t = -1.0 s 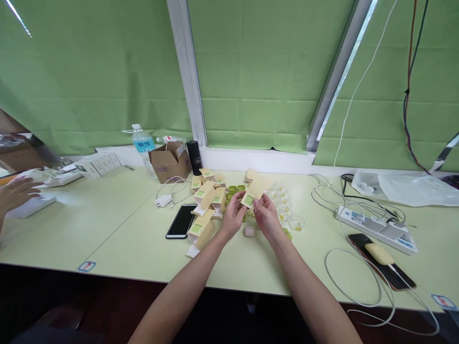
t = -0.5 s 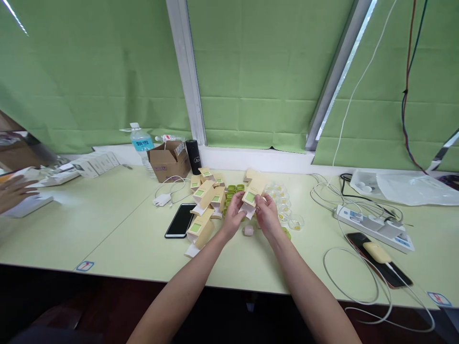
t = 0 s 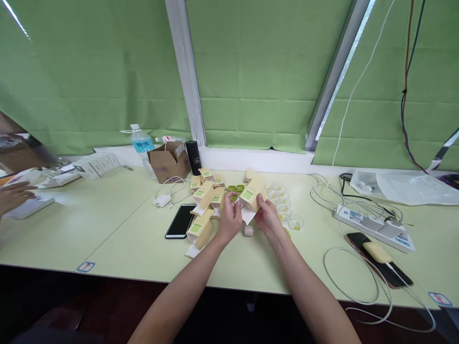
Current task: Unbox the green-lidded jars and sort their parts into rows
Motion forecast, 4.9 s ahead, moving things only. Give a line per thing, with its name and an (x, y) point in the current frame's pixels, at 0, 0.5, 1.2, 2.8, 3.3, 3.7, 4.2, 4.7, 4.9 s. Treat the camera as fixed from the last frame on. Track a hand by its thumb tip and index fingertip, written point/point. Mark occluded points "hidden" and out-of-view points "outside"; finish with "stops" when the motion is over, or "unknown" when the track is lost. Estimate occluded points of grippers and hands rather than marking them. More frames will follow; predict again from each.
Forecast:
cream carton with green label: (253, 192) (254, 193) (253, 194) (235, 172) stops
green jar lid: (286, 232) (286, 232) (286, 232) (283, 231) (283, 233) (283, 234) (281, 220) (295, 211) (300, 205)
clear plastic jar: hidden hidden hidden (281, 238) (281, 240) (280, 240) (274, 230) (273, 233) (273, 237)
left hand: (239, 201)/(239, 195) (243, 207)/(249, 210) (247, 201)/(242, 210) (237, 174)/(235, 171) (256, 214)/(262, 213) (268, 229)/(275, 223) (277, 236)/(274, 212) (273, 241)/(278, 222) (271, 245)/(277, 232)
right hand: (257, 194)/(252, 193) (259, 192)/(254, 191) (253, 197)/(253, 197) (295, 238)/(290, 234) (290, 234)/(284, 226) (285, 240)/(276, 228) (282, 225)/(277, 215) (297, 217)/(294, 205) (303, 211)/(299, 200)

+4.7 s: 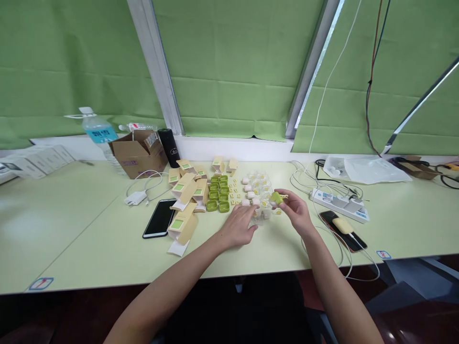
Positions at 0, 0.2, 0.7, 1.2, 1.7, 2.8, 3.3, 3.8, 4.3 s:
green jar lid: (276, 198) (281, 192) (248, 184) (231, 192) (231, 192) (232, 193) (216, 183) stops
pale pink rounded insert: (273, 204) (277, 198) (249, 187) (234, 193) (236, 192) (237, 190) (239, 192) (234, 209) (233, 211)
left hand: (257, 227)/(261, 209) (255, 231)/(260, 219) (231, 196)/(230, 181) (237, 199)/(236, 184) (237, 200)/(236, 186) (238, 201)/(236, 185) (224, 189)/(216, 177) stops
right hand: (278, 203)/(275, 192) (283, 197)/(280, 187) (254, 181)/(252, 183) (238, 186)/(237, 187) (236, 196)/(233, 187) (238, 194)/(236, 187) (236, 197)/(238, 188) (241, 211)/(234, 212) (241, 212)/(235, 211)

